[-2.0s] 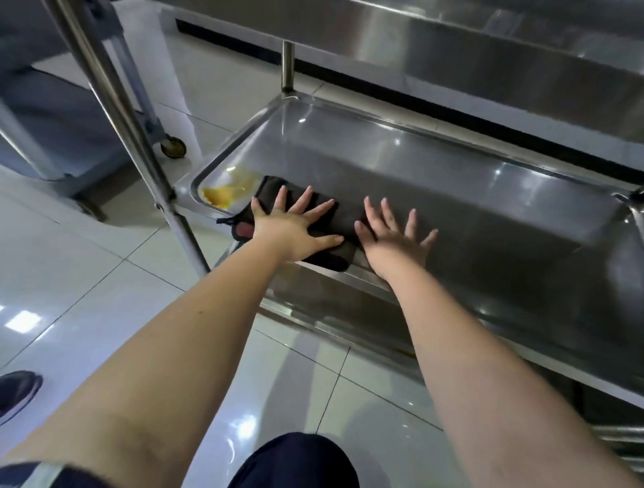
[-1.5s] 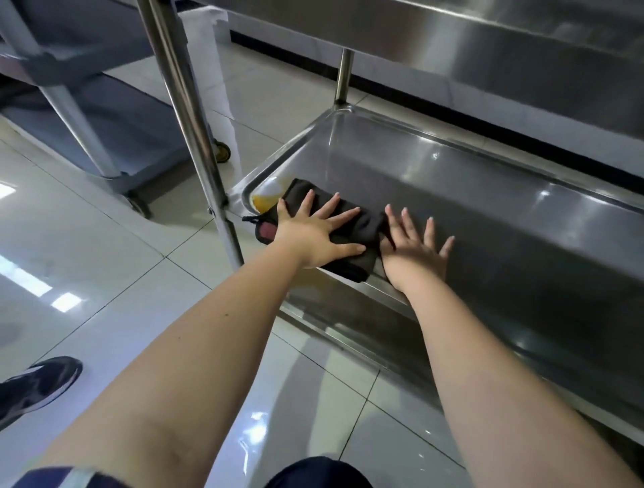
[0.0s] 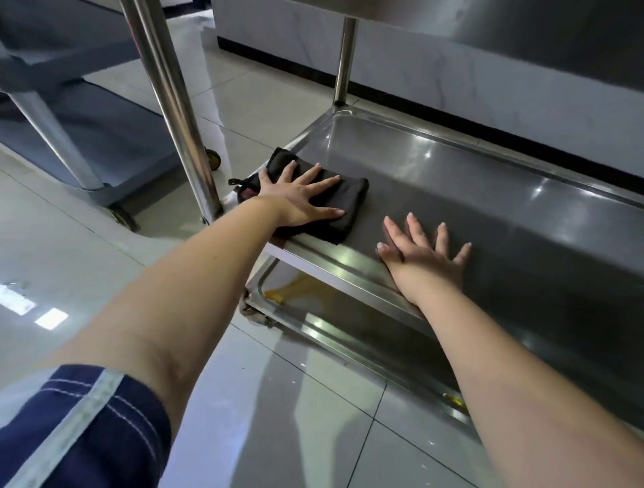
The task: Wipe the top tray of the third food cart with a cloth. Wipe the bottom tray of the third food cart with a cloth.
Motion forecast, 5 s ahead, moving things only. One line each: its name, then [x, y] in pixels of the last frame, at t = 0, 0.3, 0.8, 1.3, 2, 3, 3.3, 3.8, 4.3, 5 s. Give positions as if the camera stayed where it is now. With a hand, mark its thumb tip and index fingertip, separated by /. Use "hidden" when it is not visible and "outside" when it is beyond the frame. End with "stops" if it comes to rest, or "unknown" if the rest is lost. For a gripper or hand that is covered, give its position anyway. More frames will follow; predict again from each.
black cloth with pink patch: [307, 195] [286, 220] [319, 232] [300, 224] [384, 264] [564, 324] outside outside outside [557, 440]
left hand: [342, 211]/[338, 176] [317, 238]/[315, 200] [362, 252]/[356, 209] [344, 241]/[333, 201] [439, 288]/[421, 237] [555, 284]/[578, 248] outside outside outside/[547, 486] [480, 382]/[488, 359]
right hand: [382, 243]/[389, 218] [380, 243]/[387, 219] [442, 283]/[449, 250] [445, 285]/[452, 252] [636, 353]/outside [602, 296]/[605, 282] outside outside outside [524, 430]/[540, 402]

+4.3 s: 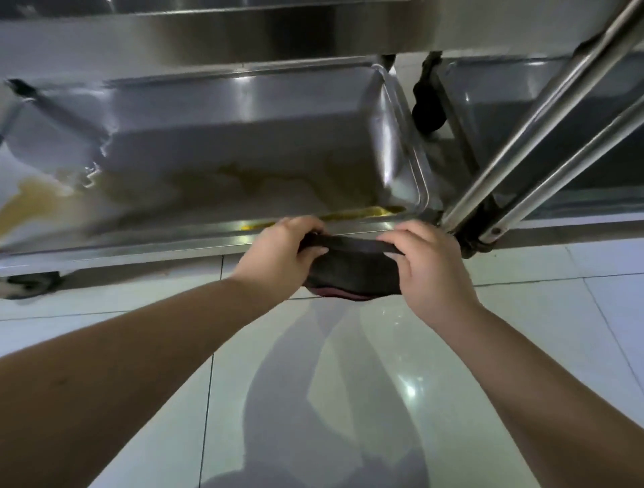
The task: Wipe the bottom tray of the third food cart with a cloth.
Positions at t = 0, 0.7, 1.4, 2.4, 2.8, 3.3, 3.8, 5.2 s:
black cloth with pink patch: [352, 267] [362, 195] [360, 194] [377, 183] [375, 182] [273, 193] [243, 206] [322, 185]
left hand: [320, 240]/[329, 233] [275, 189]/[275, 162] [271, 187]/[272, 162] [273, 189]/[273, 163] [194, 190]/[194, 167] [189, 188]/[188, 165] stops
right hand: [396, 249]/[384, 240] [329, 207]/[336, 170] [327, 207]/[332, 173] [344, 194]/[354, 164] [344, 192]/[354, 163] [239, 204]/[254, 173] [204, 221]/[218, 185] [290, 190]/[311, 165]

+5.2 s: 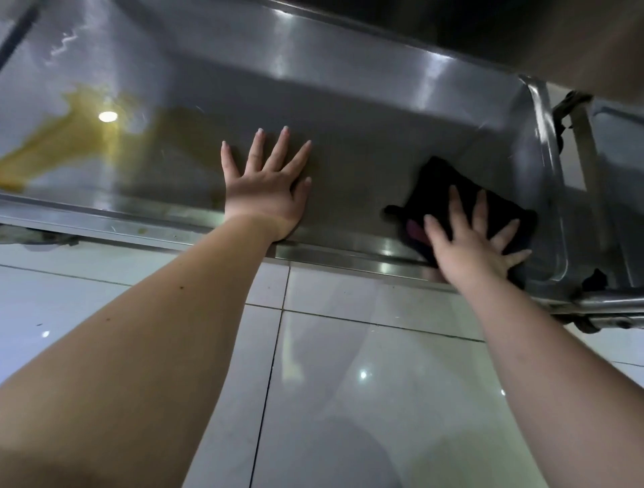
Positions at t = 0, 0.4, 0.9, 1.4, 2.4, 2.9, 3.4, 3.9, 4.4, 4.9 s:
black cloth with pink patch: [466, 221] [408, 214] [496, 232] [321, 201] [276, 193] [250, 198] [232, 172] [223, 133] [168, 190] [129, 176]
left hand: [307, 173]/[307, 138] [301, 170]/[307, 138] [269, 164]/[280, 132] [231, 168]/[238, 135] [237, 151]/[238, 114] [291, 206]/[272, 159] [270, 183]/[257, 135] [267, 143]/[249, 98] [204, 207]/[194, 155] [166, 189]/[149, 136]
right hand: [426, 215]/[452, 189] [368, 221]/[388, 183] [456, 229]/[478, 199] [270, 209]/[295, 167] [309, 184]/[330, 149] [322, 208]/[332, 182] [317, 211]/[329, 179] [317, 209]/[329, 177] [318, 209]/[328, 179] [223, 209]/[227, 169]

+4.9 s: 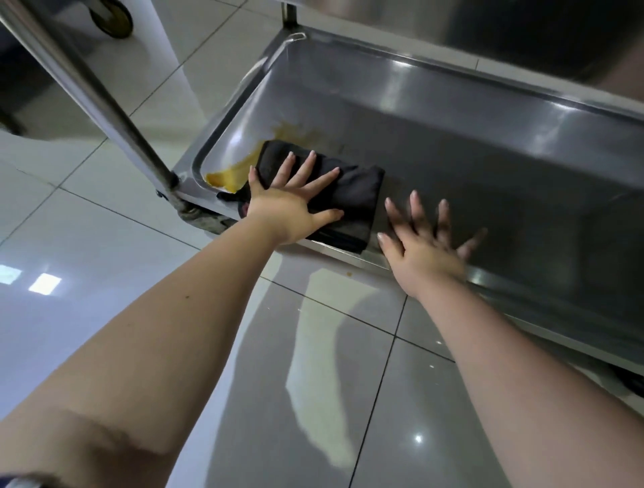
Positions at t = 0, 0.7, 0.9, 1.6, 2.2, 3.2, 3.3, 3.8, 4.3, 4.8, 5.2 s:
black cloth with pink patch: [315, 195] [291, 189] [291, 189] [271, 148] [265, 152] [250, 169] [250, 168] [325, 196] [362, 211] [545, 272] [543, 270]
left hand: [341, 209]/[335, 167] [320, 211]/[313, 162] [323, 209]/[315, 159] [301, 151]/[300, 116] [319, 162]/[296, 121] [304, 182]/[279, 139] [304, 180]/[279, 139] [383, 212]/[354, 164] [423, 226]/[389, 177] [621, 296]/[576, 242] [507, 286]/[520, 275]
right hand: [381, 233]/[388, 200] [380, 234]/[386, 202] [373, 207]/[379, 184] [331, 205]/[342, 171] [329, 206]/[342, 173] [335, 205]/[346, 176] [355, 216]/[362, 187] [435, 247]/[440, 214] [558, 282]/[562, 247] outside [577, 257]/[573, 234]

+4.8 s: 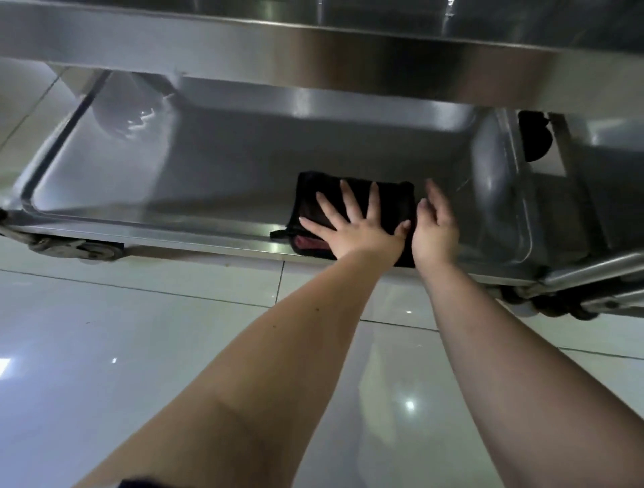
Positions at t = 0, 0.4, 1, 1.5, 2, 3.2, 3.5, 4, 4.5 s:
black cloth with pink patch: [353, 217] [347, 216] [340, 249] hidden hidden hidden hidden hidden hidden
left hand: [405, 220]/[371, 185] [306, 236]/[324, 224] [310, 226]/[333, 197] unknown
right hand: [421, 203]/[427, 182] [376, 198]/[375, 179] [384, 245]/[377, 242] unknown

